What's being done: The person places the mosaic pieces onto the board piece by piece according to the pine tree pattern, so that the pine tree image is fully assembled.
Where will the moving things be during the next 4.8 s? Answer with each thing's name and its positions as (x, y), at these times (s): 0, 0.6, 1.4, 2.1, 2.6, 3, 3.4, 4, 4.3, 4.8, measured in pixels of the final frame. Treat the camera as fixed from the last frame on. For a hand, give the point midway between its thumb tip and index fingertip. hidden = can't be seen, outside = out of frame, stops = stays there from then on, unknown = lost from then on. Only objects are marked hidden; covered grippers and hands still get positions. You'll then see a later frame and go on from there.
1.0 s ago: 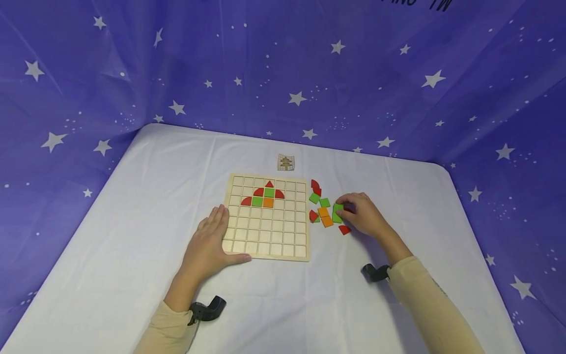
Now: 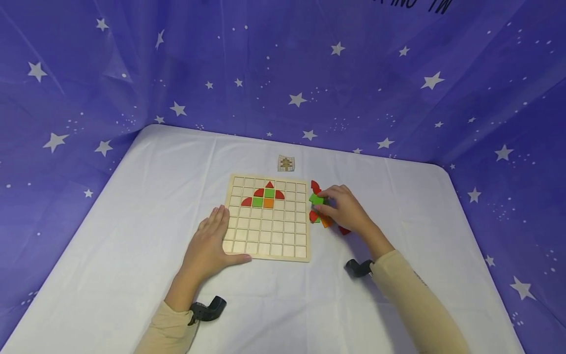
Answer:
green square tile: (318, 202) (284, 208) (280, 206) stops
right hand: (315, 203) (280, 209) (275, 207) (275, 207) (278, 206) (308, 205) (346, 216) (350, 217) (346, 214) (344, 215)

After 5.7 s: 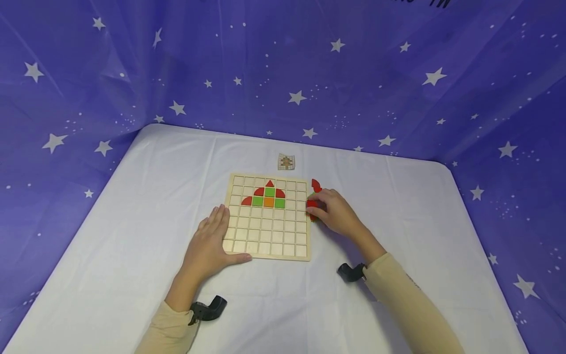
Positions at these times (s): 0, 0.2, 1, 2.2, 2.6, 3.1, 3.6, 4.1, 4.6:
red quarter-circle tile: (312, 205) (299, 206) (291, 205) stops
right hand: (306, 207) (292, 208) (284, 206) (286, 204) (307, 211) (348, 238) (343, 234) stops

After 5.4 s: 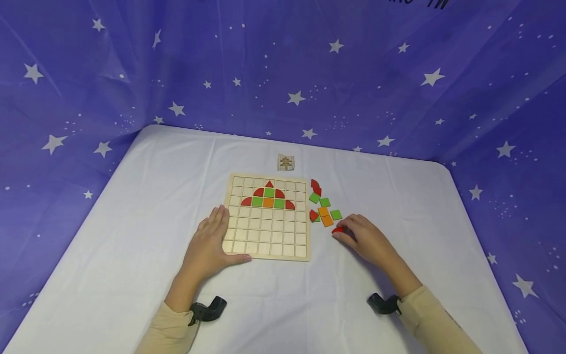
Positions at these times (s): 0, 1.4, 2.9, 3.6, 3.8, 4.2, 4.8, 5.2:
red quarter-circle tile: (339, 231) (258, 214) stops
right hand: (335, 235) (254, 218) (250, 216) (276, 216) (300, 213) (332, 218) (336, 222) (335, 222)

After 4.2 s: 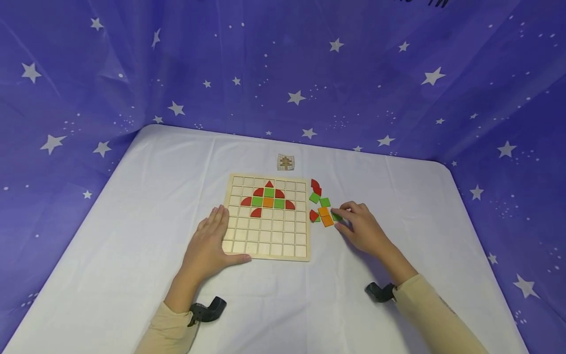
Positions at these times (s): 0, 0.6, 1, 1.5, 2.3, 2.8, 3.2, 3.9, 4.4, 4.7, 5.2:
green square tile: (336, 215) (340, 219) (338, 219) (338, 220) (286, 214) (267, 215) stops
right hand: (332, 218) (336, 222) (335, 222) (334, 224) (283, 216) (263, 217) (261, 218) (262, 216) (302, 196) (325, 197) (325, 200)

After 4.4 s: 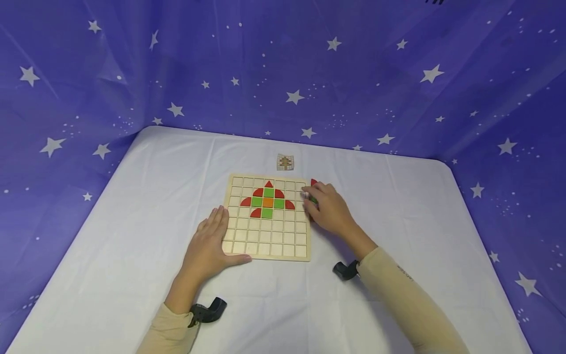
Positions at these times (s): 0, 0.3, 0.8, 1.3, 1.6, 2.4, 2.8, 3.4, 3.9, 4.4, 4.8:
red quarter-circle tile: (313, 215) (313, 215) (313, 215) (313, 215) (313, 215) (313, 215) (315, 213) (318, 212) (294, 216) (282, 217) (280, 216)
right hand: (301, 196) (325, 197) (324, 200) (329, 198) (329, 200) (311, 217) (311, 217) (311, 216) (287, 219) (275, 221) (274, 220)

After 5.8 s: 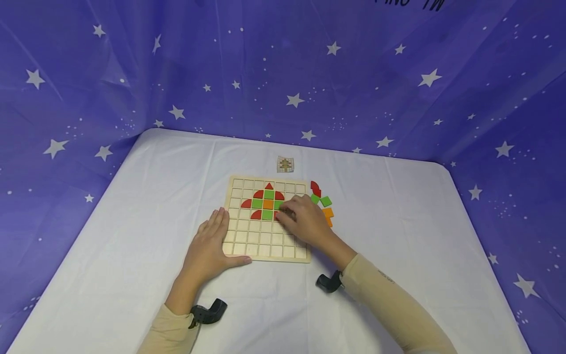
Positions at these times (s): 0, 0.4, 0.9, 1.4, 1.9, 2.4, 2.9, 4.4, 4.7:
right hand: (278, 213) (311, 190) (318, 193) stops

